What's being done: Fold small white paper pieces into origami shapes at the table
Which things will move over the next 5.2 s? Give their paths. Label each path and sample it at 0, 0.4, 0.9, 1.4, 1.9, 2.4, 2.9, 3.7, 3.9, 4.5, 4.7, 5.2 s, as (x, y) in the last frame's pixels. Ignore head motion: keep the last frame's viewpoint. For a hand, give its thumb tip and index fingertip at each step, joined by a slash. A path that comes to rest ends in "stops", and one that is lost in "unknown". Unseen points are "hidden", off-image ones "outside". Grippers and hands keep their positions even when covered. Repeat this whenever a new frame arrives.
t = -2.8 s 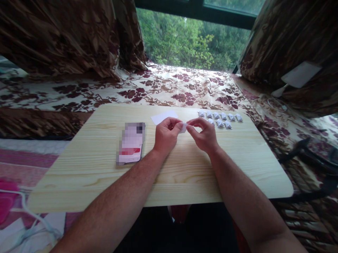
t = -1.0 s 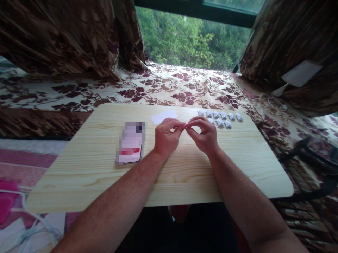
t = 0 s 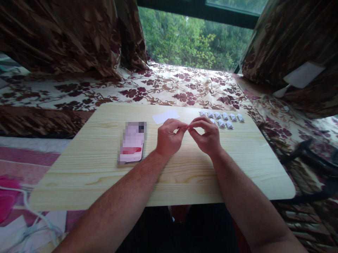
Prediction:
left hand: (188, 128)/(189, 128) (187, 124)/(186, 123) (187, 123)/(185, 123) (189, 124)/(184, 120) (190, 125)/(184, 121) (187, 124)/(185, 125) (191, 128)/(188, 130) (194, 130)/(189, 133) (194, 130)/(189, 134) (195, 133)/(190, 134) (196, 133)/(190, 135) (191, 128)/(187, 131)
right hand: (190, 129)/(188, 128) (190, 127)/(191, 127) (189, 127)/(191, 128) (187, 126)/(189, 126) (188, 126)/(190, 127) (189, 127)/(192, 128) (191, 125)/(192, 127) (192, 126)/(194, 130) stops

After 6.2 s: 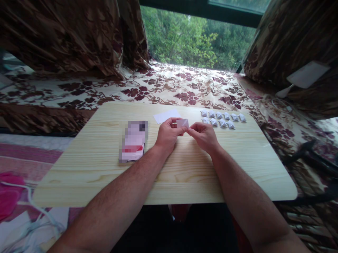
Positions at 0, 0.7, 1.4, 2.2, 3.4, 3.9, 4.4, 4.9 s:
left hand: (189, 128)/(183, 121) (189, 125)/(183, 119) (182, 120)/(181, 118) (184, 122)/(183, 122) (189, 128)/(185, 119) (191, 128)/(188, 120) (189, 129)/(186, 120) (186, 127)/(186, 121)
right hand: (186, 130)/(191, 135) (189, 129)/(192, 134) (190, 127)/(191, 127) (186, 130)/(188, 126) (194, 127)/(194, 126) (189, 127)/(191, 121) (192, 124)/(192, 119) (192, 125)/(192, 117)

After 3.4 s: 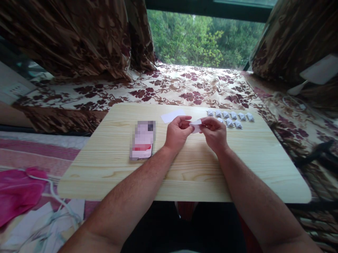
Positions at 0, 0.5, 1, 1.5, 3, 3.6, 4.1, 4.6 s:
right hand: (200, 126)/(200, 125) (195, 126)/(198, 120) (199, 123)/(199, 119) (199, 124)/(199, 116) (206, 121)/(206, 119) (203, 127)/(201, 122) (204, 129)/(199, 127) (205, 127)/(201, 119)

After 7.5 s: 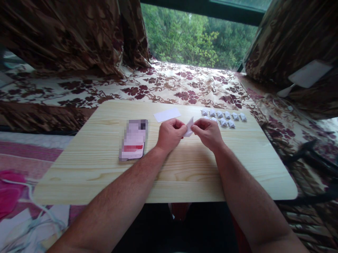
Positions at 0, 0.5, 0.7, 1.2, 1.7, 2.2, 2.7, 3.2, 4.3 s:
left hand: (188, 127)/(185, 129) (187, 125)/(185, 128) (187, 125)/(186, 127) (189, 125)/(187, 126) (188, 125)/(186, 127) (190, 124)/(186, 124) stops
right hand: (191, 127)/(194, 131) (191, 128)/(194, 132) (190, 128)/(195, 132) (187, 129)/(191, 132) (187, 129)/(190, 132) (188, 126)/(188, 132) (190, 124)/(191, 122) (190, 125)/(191, 124) (187, 127)/(191, 125)

